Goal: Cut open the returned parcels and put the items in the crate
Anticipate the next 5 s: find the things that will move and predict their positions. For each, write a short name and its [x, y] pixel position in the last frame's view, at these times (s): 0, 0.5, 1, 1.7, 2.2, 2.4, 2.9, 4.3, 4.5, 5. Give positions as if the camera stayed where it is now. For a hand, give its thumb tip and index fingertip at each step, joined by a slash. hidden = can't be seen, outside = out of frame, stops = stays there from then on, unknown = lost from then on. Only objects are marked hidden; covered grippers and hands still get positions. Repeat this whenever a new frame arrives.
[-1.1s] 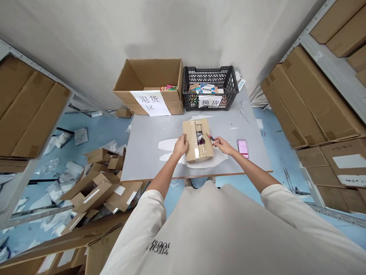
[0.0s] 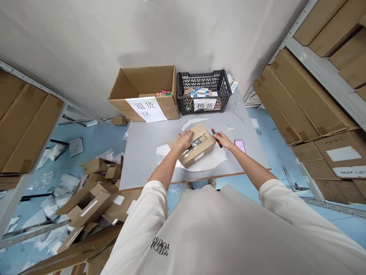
small cardboard parcel box: [193, 144] [186, 145] stops
red and black utility knife: [217, 138] [216, 143] [216, 140] [212, 138] [213, 141] [216, 143] [215, 147] [220, 148] [218, 142] [215, 144]
left hand: [191, 145]/[194, 136] [202, 147]/[202, 143] [204, 147]/[202, 142] [204, 147]/[202, 144] [203, 147]/[202, 145] [202, 147]/[202, 146] [201, 147]/[202, 146] [201, 146]/[201, 139] [193, 138]/[192, 131] [198, 142]/[198, 134]
right hand: [212, 133]/[214, 135] [213, 139]/[215, 143] [215, 141]/[215, 142] [213, 140]/[212, 139] [214, 143]/[216, 144] [214, 145]/[216, 147] [213, 149]/[215, 150] [217, 147]/[219, 148] [219, 141]/[218, 143] [216, 147]/[213, 143]

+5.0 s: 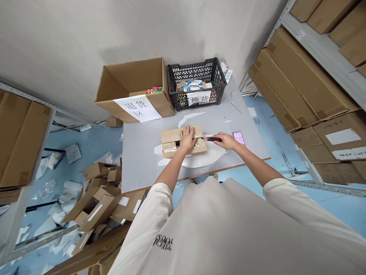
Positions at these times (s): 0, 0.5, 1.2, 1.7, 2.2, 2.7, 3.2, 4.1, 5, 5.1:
red and black utility knife: [213, 139] [211, 140] [216, 132] [224, 139] [224, 143] [223, 149] stops
left hand: [195, 139]/[195, 130] [196, 137]/[195, 128] [195, 137]/[194, 129] [170, 145]/[168, 139] [166, 148]/[161, 141] [171, 147]/[162, 137] [170, 149]/[172, 147] [177, 161]/[182, 148] [174, 162]/[164, 150] [174, 162]/[164, 150]
right hand: [214, 142]/[211, 138] [212, 142]/[210, 137] [217, 136]/[216, 131] [224, 143]/[226, 141] [212, 134]/[212, 132] [199, 125]/[201, 120] [195, 128]/[195, 126] [191, 139]/[194, 126] [205, 132]/[205, 121] [213, 131]/[215, 119]

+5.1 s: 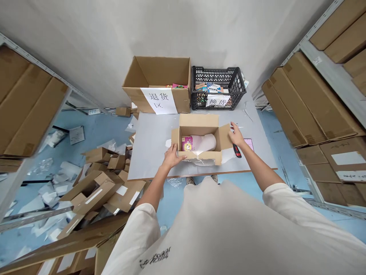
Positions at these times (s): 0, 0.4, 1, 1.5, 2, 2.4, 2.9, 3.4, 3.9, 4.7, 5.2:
magenta booklet: [193, 143] [193, 143] [193, 143] [193, 143] [192, 144] [193, 144] [193, 145] [194, 148] [219, 111] [235, 126] [234, 131]
white foam wrapping sheet: [205, 142] [205, 142] [205, 142] [197, 143] [191, 137] [193, 137] [195, 139] [193, 144] [226, 109] [240, 126] [239, 128]
left hand: [186, 156]/[177, 143] [184, 155]/[177, 143] [186, 155]/[185, 146] [186, 156]/[185, 147] [187, 157]/[185, 149] [187, 157]/[186, 149] [186, 156]/[184, 146] [185, 157]/[184, 148] [184, 155]/[183, 150] [182, 155]/[181, 151] [181, 154]/[179, 148]
right hand: [228, 132]/[230, 122] [226, 139]/[229, 134] [198, 156]/[197, 152] [204, 139]/[203, 140] [197, 145]/[196, 145] [197, 145]/[194, 144] [198, 144]/[195, 140] [198, 147]/[196, 145] [224, 113]/[227, 108] [237, 127]/[240, 127] [236, 131]/[242, 127]

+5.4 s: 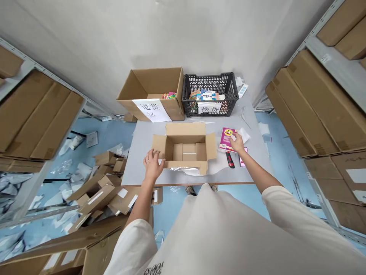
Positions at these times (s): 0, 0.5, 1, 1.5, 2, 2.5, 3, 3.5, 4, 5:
small cardboard parcel box: [185, 150] [185, 150] [187, 149] [188, 147] [164, 134] [149, 140] [143, 139] stops
magenta booklet: [228, 140] [228, 140] [228, 140] [228, 140] [228, 140] [228, 140] [228, 140] [228, 140] [229, 139] [217, 141]
white foam wrapping sheet: [242, 136] [249, 145] [249, 145] [249, 145] [249, 145] [249, 145] [249, 145] [249, 145] [249, 145] [213, 158]
left hand: [163, 159]/[161, 152] [156, 157]/[149, 148] [167, 169]/[169, 154] [171, 156]/[170, 154] [151, 154]/[149, 148] [143, 163]/[140, 154] [159, 155]/[161, 147] [198, 154]/[201, 148] [217, 150]/[217, 146] [189, 156]/[191, 153]
right hand: [229, 138]/[231, 134] [214, 147]/[216, 147] [206, 148]/[205, 152] [202, 156]/[205, 151] [182, 143]/[184, 138] [162, 140]/[165, 136] [183, 137]/[184, 135] [227, 144]/[227, 140] [233, 142]/[237, 141] [218, 142]/[218, 143]

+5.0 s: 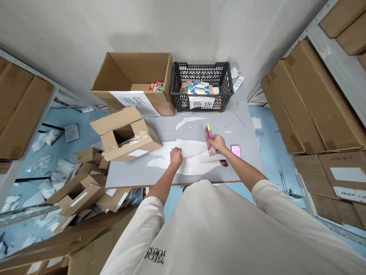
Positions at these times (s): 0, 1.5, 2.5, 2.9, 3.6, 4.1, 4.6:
magenta booklet: [209, 140] [194, 150] [200, 102] [199, 94] [194, 87] stops
white foam wrapping sheet: [205, 158] [201, 159] [201, 159] [201, 159] [196, 155] [197, 159] [199, 158]
left hand: [180, 156]/[182, 152] [190, 163]/[190, 159] [192, 112]/[190, 114] [193, 100]/[191, 102] [187, 141]/[187, 137] [189, 161]/[194, 157] [195, 164]/[197, 158]
right hand: [210, 141]/[210, 141] [201, 155]/[201, 154] [204, 112]/[207, 112] [206, 101]/[207, 99] [205, 141]/[204, 139] [204, 163]/[200, 159] [207, 162]/[206, 160]

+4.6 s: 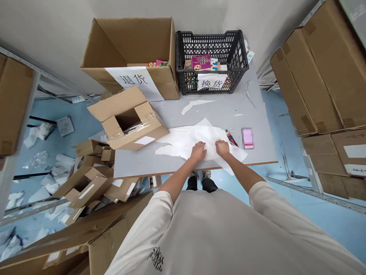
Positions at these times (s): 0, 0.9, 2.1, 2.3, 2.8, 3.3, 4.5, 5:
small cardboard parcel box: [130, 121] [130, 121] [130, 121] [130, 121] [130, 121] [134, 124] outside [28, 182]
white foam wrapping sheet: [209, 143] [156, 164] [97, 164] [103, 168] [108, 167] stops
left hand: [205, 150]/[206, 144] [161, 170]/[162, 165] [100, 187]/[97, 180] [110, 180]/[107, 172] [127, 167]/[125, 159] [136, 148]/[127, 140] [35, 211]/outside [76, 221]/[61, 220]
right hand: [217, 146]/[215, 145] [162, 166]/[163, 164] [113, 174]/[107, 173] [124, 169]/[120, 168] [143, 159]/[139, 158] [162, 129]/[161, 124] [68, 172]/[62, 166] [88, 189]/[84, 191]

